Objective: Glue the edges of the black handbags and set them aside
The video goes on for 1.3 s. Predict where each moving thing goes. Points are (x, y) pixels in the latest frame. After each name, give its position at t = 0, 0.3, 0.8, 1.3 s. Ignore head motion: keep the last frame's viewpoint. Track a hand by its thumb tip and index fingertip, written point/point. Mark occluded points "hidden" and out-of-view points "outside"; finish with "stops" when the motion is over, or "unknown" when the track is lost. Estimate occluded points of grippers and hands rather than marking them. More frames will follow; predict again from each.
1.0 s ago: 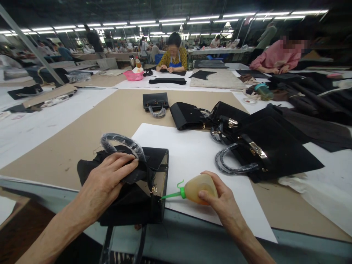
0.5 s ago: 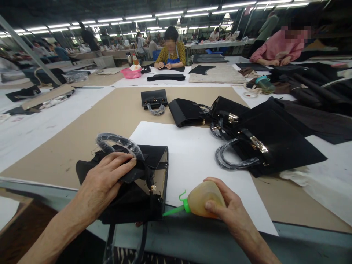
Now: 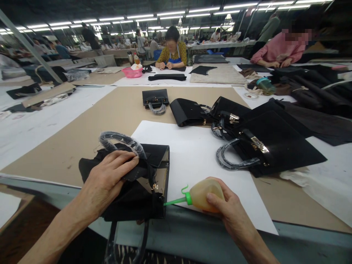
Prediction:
glue bottle with green nozzle: (206, 196) (204, 195) (205, 202) (205, 188)
right hand: (207, 191)/(205, 181) (205, 190)/(204, 182) (205, 200)/(205, 186) (203, 188)/(206, 172)

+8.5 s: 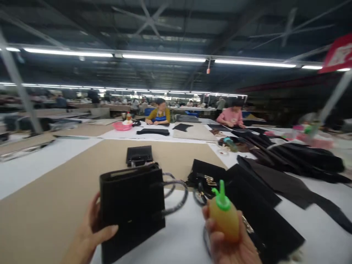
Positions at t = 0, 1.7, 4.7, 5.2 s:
glue bottle with green nozzle: (224, 216) (145, 212) (119, 197) (121, 194)
black handbag with wrapped handles: (133, 211) (103, 249) outside outside
right hand: (231, 211)/(212, 206) (156, 200)/(140, 199) (130, 176)/(109, 196) (136, 178)/(114, 191)

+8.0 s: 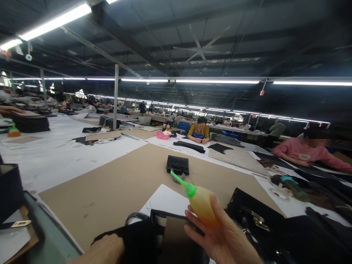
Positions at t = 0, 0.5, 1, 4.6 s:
glue bottle with green nozzle: (205, 205) (207, 206) (208, 213) (215, 248)
black handbag with wrapped handles: (173, 238) (175, 243) (168, 254) outside
right hand: (215, 194)/(196, 198) (219, 198)/(201, 197) (219, 202)/(203, 199) (215, 254)/(217, 223)

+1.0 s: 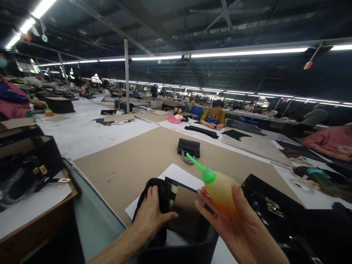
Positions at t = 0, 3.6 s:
glue bottle with green nozzle: (223, 193) (226, 223)
black handbag with wrapped handles: (179, 220) (134, 236)
left hand: (173, 212)/(159, 189) (150, 213)/(154, 211)
right hand: (238, 183)/(218, 179) (227, 229)/(230, 202)

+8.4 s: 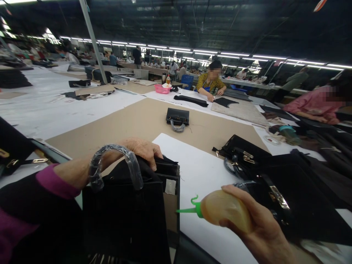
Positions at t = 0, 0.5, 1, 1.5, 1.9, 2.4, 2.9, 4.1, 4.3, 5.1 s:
glue bottle with green nozzle: (223, 210) (218, 221) (219, 199) (211, 190) (207, 194) (206, 198) (205, 200) (202, 205) (203, 203) (201, 214)
black handbag with wrapped handles: hidden (132, 211) (139, 179) (147, 180) (146, 181) (145, 181) (146, 180) (143, 186) (140, 191) (133, 211)
right hand: (221, 217)/(223, 192) (215, 229)/(216, 200) (227, 206)/(220, 185) (219, 184)/(215, 179) (218, 190)/(211, 183) (222, 194)/(205, 192) (213, 201)/(206, 187) (207, 221)/(198, 195) (210, 217)/(198, 194) (210, 220)/(197, 201)

